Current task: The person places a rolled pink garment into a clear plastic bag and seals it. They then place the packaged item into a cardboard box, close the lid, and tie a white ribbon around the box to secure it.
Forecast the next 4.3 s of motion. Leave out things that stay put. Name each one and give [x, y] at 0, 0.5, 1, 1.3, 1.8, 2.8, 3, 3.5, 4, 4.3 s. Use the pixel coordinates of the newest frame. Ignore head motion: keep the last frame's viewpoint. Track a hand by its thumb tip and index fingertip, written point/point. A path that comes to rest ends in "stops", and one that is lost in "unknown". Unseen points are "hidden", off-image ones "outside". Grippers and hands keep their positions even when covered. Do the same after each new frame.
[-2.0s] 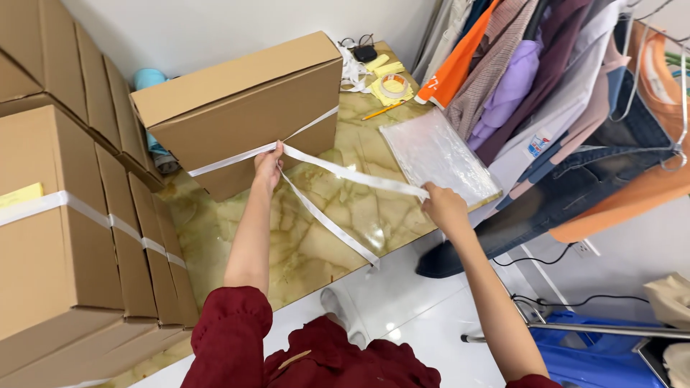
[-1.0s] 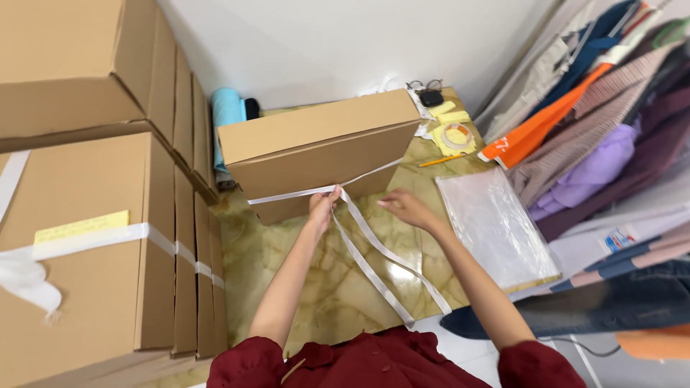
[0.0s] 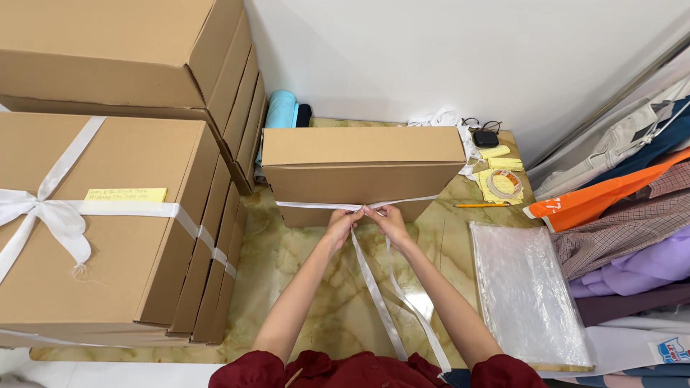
left hand: [371, 205]/[366, 208] [357, 212]/[351, 213] [308, 215]/[306, 219] [259, 210]/[250, 203] [349, 213]/[362, 215] [341, 214]/[335, 215] [341, 211]/[335, 211] [340, 211]/[334, 211] [329, 220]/[331, 220] [289, 229]/[288, 224]

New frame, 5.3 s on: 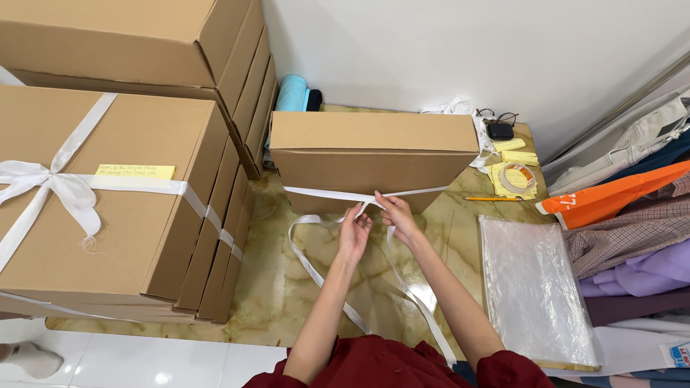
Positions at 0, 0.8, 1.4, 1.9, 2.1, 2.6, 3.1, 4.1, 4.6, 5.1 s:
left hand: [360, 204]/[356, 208] [341, 190]/[343, 185] [347, 198]/[349, 196] [349, 198]/[350, 191] [345, 196]/[348, 192] [361, 195]/[364, 193] [362, 168]/[364, 157] [343, 163]/[344, 162] [361, 184]/[356, 168] [350, 159]/[352, 155]

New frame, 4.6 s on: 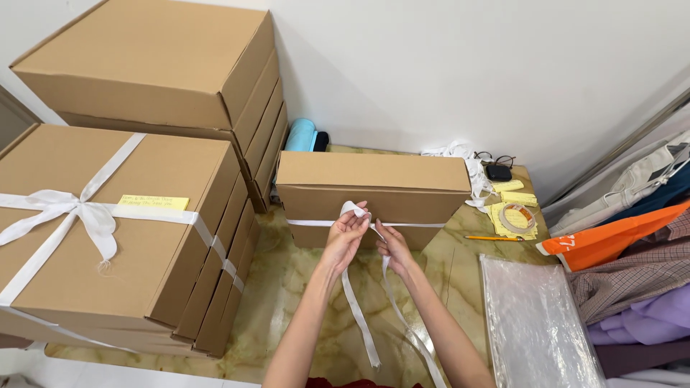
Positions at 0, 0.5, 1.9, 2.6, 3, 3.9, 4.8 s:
left hand: [367, 220]/[363, 205] [357, 196]/[359, 193] [380, 170]/[381, 180] [378, 176]/[375, 165] [380, 177]/[377, 157] [383, 170]/[364, 151] [389, 223]/[387, 169]
right hand: [374, 218]/[376, 228] [376, 219]/[378, 227] [366, 233]/[364, 236] [369, 237]/[368, 238] [370, 241]/[371, 241] [371, 245]/[375, 243] [369, 252]/[376, 247]

